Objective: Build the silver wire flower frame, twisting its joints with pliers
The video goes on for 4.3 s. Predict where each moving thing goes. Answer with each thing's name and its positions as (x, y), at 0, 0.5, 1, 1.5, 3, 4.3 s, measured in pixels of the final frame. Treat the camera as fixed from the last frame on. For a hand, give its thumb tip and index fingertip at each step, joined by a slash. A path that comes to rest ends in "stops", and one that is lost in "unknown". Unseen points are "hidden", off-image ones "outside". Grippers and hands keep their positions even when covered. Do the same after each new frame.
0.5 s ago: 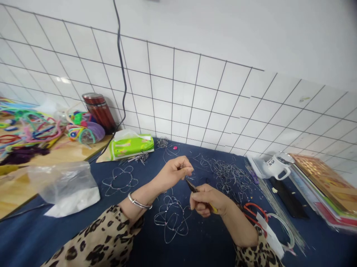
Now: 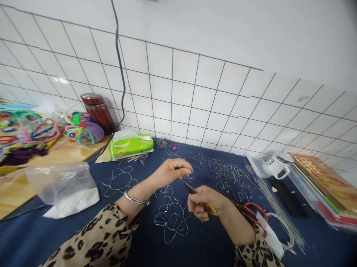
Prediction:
yellow-handled pliers: (197, 197) (204, 181) (205, 178) (199, 183) (195, 185) (204, 185)
short bent silver wire piece: (189, 174) (187, 169) (196, 177) (191, 165) (191, 168) (181, 168)
left hand: (191, 171)/(193, 172) (189, 163)/(189, 164) (195, 175)/(197, 177) (186, 166)/(189, 163) (185, 170)/(190, 167) (182, 165)/(181, 168)
right hand: (193, 198)/(191, 209) (199, 178)/(195, 184) (198, 180)/(199, 183) (195, 182)/(192, 191) (190, 185)/(189, 194) (200, 187)/(198, 180)

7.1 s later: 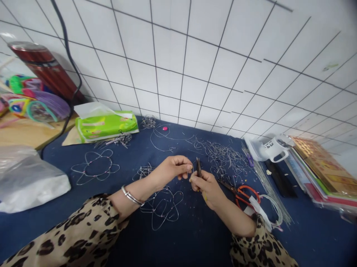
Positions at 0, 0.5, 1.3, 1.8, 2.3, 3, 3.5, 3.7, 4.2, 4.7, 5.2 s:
yellow-handled pliers: (200, 174) (198, 177) (202, 172) (199, 174) (198, 173) (199, 174) (197, 176) (196, 177) (196, 180) (195, 182) (196, 179)
short bent silver wire piece: (192, 170) (193, 174) (186, 161) (187, 164) stops
left hand: (193, 166)/(192, 169) (192, 169)/(192, 174) (185, 157)/(184, 161) (186, 159)/(185, 163) (186, 159)/(185, 164) (187, 159)/(186, 164) (187, 159)/(186, 163) (186, 160)/(185, 165) (186, 161)/(186, 166) (184, 162)/(185, 166) (187, 159)/(186, 163)
right hand: (193, 177)/(192, 180) (191, 181)/(190, 184) (197, 174)/(195, 171) (199, 174)/(201, 171) (199, 175)/(200, 170) (201, 174)/(201, 171) (198, 176)/(202, 178) (194, 178)/(199, 180) (193, 181)/(199, 183) (188, 186)/(198, 191) (191, 181)/(201, 186)

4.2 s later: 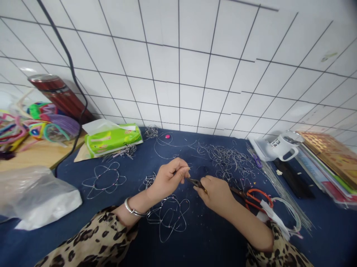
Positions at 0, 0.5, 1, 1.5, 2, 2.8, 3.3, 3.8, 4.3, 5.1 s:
right hand: (197, 187)/(204, 190) (192, 193)/(203, 198) (196, 189)/(206, 193) (198, 185)/(206, 189) (201, 184)/(205, 185) (204, 181)/(203, 178) (196, 184)/(203, 189) (202, 181)/(205, 181) (203, 182)/(204, 179) (199, 185)/(204, 187)

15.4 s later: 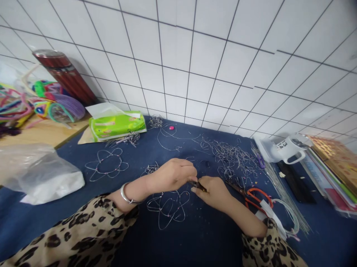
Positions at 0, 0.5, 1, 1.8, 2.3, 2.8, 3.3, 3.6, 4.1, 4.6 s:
yellow-handled pliers: (200, 187) (198, 187) (203, 179) (210, 174) (213, 174) (214, 173) (212, 172) (212, 173) (209, 179) (206, 179)
short bent silver wire piece: (194, 181) (192, 179) (192, 169) (200, 174) (201, 175) (202, 176) (201, 175) (200, 174) (194, 180) (191, 185)
left hand: (193, 177)/(194, 182) (196, 174)/(193, 178) (192, 163)/(189, 166) (201, 172)/(199, 175) (200, 174)/(199, 177) (201, 178)/(199, 183) (200, 175)/(198, 179) (199, 174)/(198, 178) (190, 175)/(195, 179) (173, 199)/(180, 197)
right hand: (194, 189)/(201, 191) (193, 191)/(202, 193) (200, 181)/(204, 184) (203, 176)/(202, 179) (204, 176)/(203, 178) (205, 175)/(204, 179) (204, 175)/(202, 178) (203, 175)/(203, 177) (201, 178)/(201, 182) (197, 182)/(197, 185)

